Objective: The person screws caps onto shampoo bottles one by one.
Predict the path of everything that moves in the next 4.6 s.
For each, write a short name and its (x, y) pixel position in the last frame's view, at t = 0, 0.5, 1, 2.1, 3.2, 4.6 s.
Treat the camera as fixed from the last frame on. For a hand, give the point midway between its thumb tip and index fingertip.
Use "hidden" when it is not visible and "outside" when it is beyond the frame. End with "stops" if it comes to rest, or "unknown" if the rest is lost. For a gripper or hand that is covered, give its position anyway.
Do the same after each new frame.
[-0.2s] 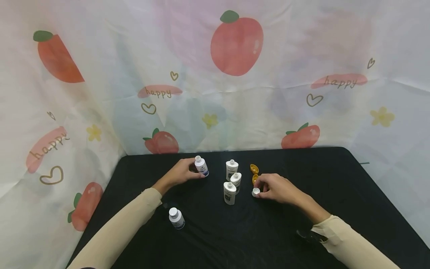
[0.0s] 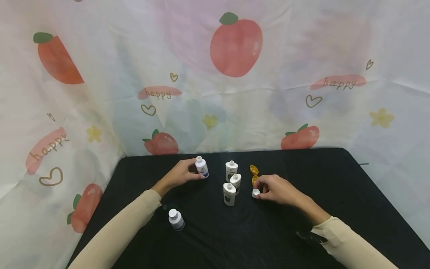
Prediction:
round white bottle with blue label: (202, 167) (197, 165) (191, 160) (189, 159) (202, 161) (217, 165)
small white screw cap: (256, 193) (255, 187) (255, 181) (252, 172) (241, 161) (235, 151)
left hand: (212, 172) (207, 170) (201, 165) (199, 164) (211, 165) (225, 169)
right hand: (263, 193) (262, 187) (262, 182) (258, 172) (248, 162) (243, 151)

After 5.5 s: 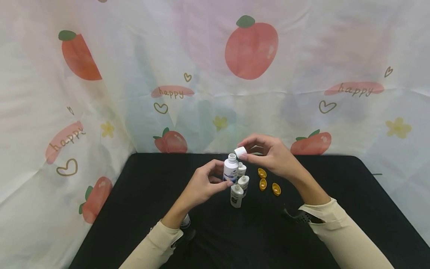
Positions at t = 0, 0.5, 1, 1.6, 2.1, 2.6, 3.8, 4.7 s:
small white screw cap: (241, 152) (237, 156) (236, 156) (236, 158) stops

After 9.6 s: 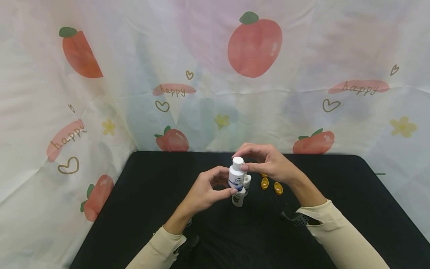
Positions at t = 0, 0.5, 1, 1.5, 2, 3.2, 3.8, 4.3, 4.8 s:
round white bottle with blue label: (236, 178) (236, 178) (236, 178) (237, 178) (235, 176) (232, 179) (231, 180) (230, 179) (225, 180)
small white screw cap: (238, 162) (237, 161) (238, 161) (238, 162) (236, 159) (231, 164) (232, 165) (229, 165) (226, 168)
left hand: (243, 182) (243, 181) (244, 181) (244, 181) (242, 180) (241, 183) (239, 186) (239, 183) (234, 182)
right hand: (246, 165) (246, 163) (244, 164) (245, 164) (243, 162) (238, 165) (238, 169) (236, 167) (234, 170)

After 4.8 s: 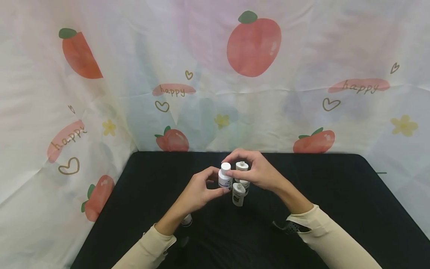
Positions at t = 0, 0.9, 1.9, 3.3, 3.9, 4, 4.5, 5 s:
round white bottle with blue label: (225, 180) (214, 188) (208, 197) (202, 210) (201, 214) stops
small white screw cap: (226, 167) (216, 176) (207, 186) (201, 201) (200, 207) stops
left hand: (234, 182) (223, 190) (217, 193) (211, 207) (210, 212) stops
right hand: (233, 170) (224, 177) (214, 187) (208, 201) (207, 206) (207, 207) (207, 208) (209, 205)

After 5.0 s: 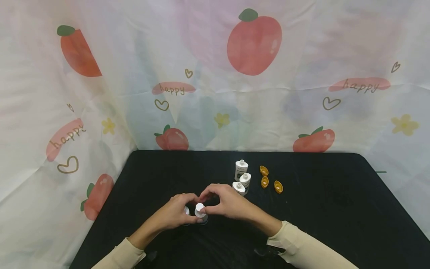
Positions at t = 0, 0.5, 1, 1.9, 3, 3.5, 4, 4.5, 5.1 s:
left hand: (211, 213) (217, 199) (226, 187) (239, 184) (245, 188) (246, 191) (246, 195) (246, 194) (243, 186)
right hand: (208, 204) (220, 190) (240, 175) (270, 167) (281, 179) (282, 184) (284, 185) stops

